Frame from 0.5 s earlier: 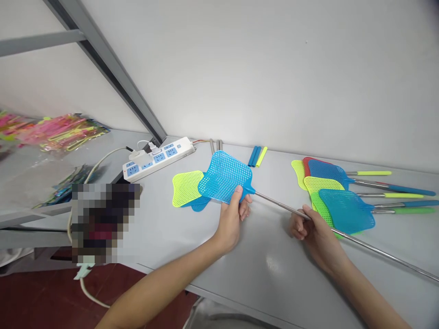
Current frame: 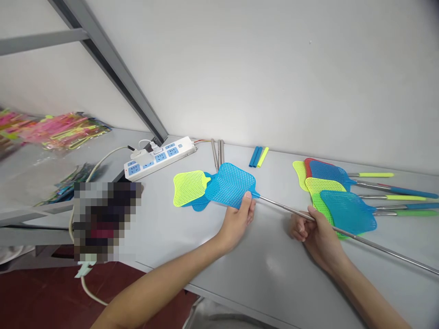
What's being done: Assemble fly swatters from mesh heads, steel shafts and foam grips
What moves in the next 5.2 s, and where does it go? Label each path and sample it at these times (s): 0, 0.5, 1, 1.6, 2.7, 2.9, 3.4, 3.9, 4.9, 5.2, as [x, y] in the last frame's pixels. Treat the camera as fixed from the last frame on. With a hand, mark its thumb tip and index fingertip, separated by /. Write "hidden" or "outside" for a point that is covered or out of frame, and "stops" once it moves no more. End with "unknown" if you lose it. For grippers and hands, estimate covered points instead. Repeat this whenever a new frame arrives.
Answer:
blue mesh fly swatter with extended steel shaft: [292, 210] [295, 215] [300, 221] [307, 226] [304, 232] [304, 232] [293, 220] [284, 210] stops
left hand: [250, 193]/[251, 210] [253, 196]/[254, 216] [261, 201]/[261, 221] [265, 206]/[267, 230] [266, 209]/[267, 235] [266, 209]/[267, 234] [257, 198]/[255, 221] [246, 190]/[242, 209] stops
right hand: [307, 206]/[304, 231] [303, 208]/[300, 234] [298, 210]/[296, 237] [294, 211]/[290, 240] [286, 214]/[281, 241] [286, 212]/[282, 241] [292, 209]/[288, 235] [302, 204]/[302, 224] stops

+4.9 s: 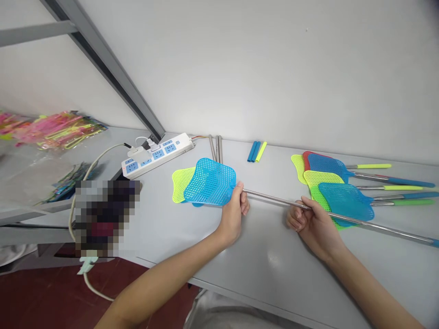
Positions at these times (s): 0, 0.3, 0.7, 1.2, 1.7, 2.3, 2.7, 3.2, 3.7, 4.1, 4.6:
blue mesh fly swatter with extended steel shaft: [280, 200] [280, 200] [280, 202] [280, 201] [281, 201] [280, 200] [281, 201] [278, 220] [273, 226] [274, 232] [279, 229]
left hand: [243, 183]/[241, 200] [243, 183]/[243, 201] [247, 185]/[248, 204] [246, 184]/[249, 203] [248, 184]/[252, 203] [248, 186]/[252, 204] [249, 186]/[253, 204] [271, 211]/[268, 235] [274, 215]/[269, 241] [276, 219]/[267, 247] [278, 217]/[278, 253]
right hand: [302, 196]/[305, 217] [301, 198]/[303, 218] [300, 199]/[301, 219] [299, 199]/[298, 218] [299, 199]/[298, 217] [299, 198]/[299, 217] [300, 199]/[301, 217] [293, 207]/[300, 236] [286, 217]/[295, 251] [281, 224]/[294, 267] [279, 218]/[290, 250]

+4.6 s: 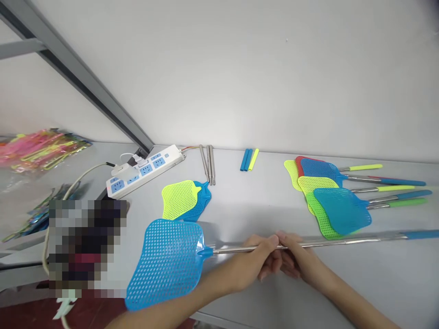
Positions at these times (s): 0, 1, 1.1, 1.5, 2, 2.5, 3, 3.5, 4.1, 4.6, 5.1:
blue mesh fly swatter with extended steel shaft: [278, 247] [283, 234] [282, 236] [279, 239] [279, 243] [279, 245] [274, 242] [271, 236] stops
left hand: [275, 235]/[278, 276] [267, 228]/[261, 261] [265, 228]/[261, 261] [263, 229]/[260, 260] [266, 233]/[263, 268] [268, 235]/[267, 273] [265, 229]/[270, 261] [264, 225]/[261, 253] [265, 223]/[260, 248] [264, 223]/[263, 250] [265, 224]/[265, 251]
right hand: [277, 233]/[291, 269] [323, 204]/[335, 234] [322, 205]/[333, 234] [313, 214]/[325, 244] [309, 217]/[319, 251] [305, 220]/[315, 254] [296, 220]/[305, 254] [292, 219]/[298, 250] [289, 219]/[294, 250] stops

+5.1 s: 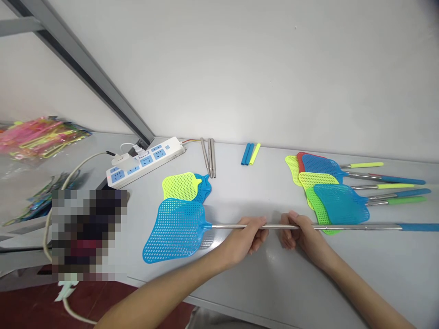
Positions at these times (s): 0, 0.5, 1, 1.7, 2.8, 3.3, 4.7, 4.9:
blue mesh fly swatter with extended steel shaft: [270, 227] [270, 227] [270, 226] [270, 227] [265, 233] [262, 234] [270, 233] [273, 229]
left hand: [264, 216]/[264, 242] [265, 217]/[264, 242] [265, 216]/[265, 242] [265, 216]/[265, 242] [267, 221]/[255, 257] [264, 219]/[256, 260] [264, 217]/[260, 251] [265, 217]/[265, 249]
right hand: [288, 212]/[292, 239] [288, 212]/[291, 239] [288, 211]/[291, 239] [288, 212]/[292, 239] [288, 223]/[291, 262] [286, 228]/[285, 267] [282, 223]/[285, 258] [282, 217]/[288, 251]

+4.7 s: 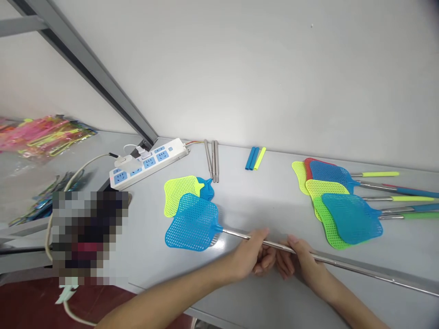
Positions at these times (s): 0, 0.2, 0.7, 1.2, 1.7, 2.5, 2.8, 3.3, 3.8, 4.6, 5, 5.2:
blue mesh fly swatter with extended steel shaft: [274, 245] [278, 241] [277, 240] [282, 229] [292, 246] [294, 238] [295, 238] [286, 240] [290, 242] [303, 226] [316, 223] [324, 225]
left hand: [269, 228]/[264, 265] [270, 228]/[270, 263] [272, 226]/[266, 260] [250, 209]/[251, 235] [271, 231]/[260, 265] [270, 223]/[266, 260] [272, 224]/[266, 262] [251, 212]/[261, 246] [258, 218]/[262, 256] [272, 226]/[276, 238] [195, 174]/[232, 185] [227, 188]/[243, 193]
right hand: [288, 234]/[290, 272] [288, 228]/[294, 266] [288, 227]/[296, 264] [295, 221]/[306, 254] [294, 230]/[302, 269] [293, 223]/[297, 255] [293, 223]/[297, 254] [289, 229]/[295, 261] [288, 230]/[295, 263] [309, 218]/[315, 248] [324, 215]/[329, 243] [333, 213]/[339, 240]

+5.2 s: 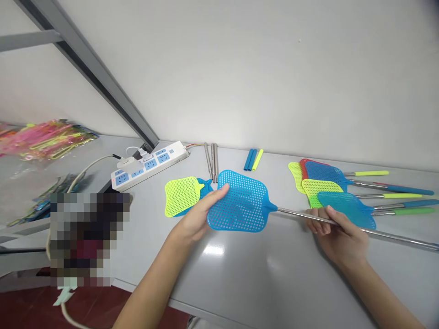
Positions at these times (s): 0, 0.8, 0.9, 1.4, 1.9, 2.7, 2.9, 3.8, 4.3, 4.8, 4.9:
blue mesh fly swatter with extended steel shaft: [318, 218] [324, 221] [323, 222] [323, 221] [325, 227] [331, 232] [331, 233] [331, 229] stops
left hand: [226, 185]/[242, 191] [254, 204]/[259, 203] [252, 203]/[258, 203] [256, 206]/[259, 208] [259, 210]/[263, 210] [265, 215]/[269, 214] [266, 215]/[269, 214] [262, 212]/[267, 212] [260, 210]/[264, 211] stops
right hand: [328, 208]/[333, 234] [337, 203]/[337, 230] [334, 204]/[336, 230] [328, 205]/[332, 232] [321, 208]/[324, 237] [317, 212]/[317, 243] [316, 212]/[316, 243] [314, 209]/[311, 238] [312, 209]/[311, 236] [310, 208]/[312, 233] [310, 208]/[312, 233]

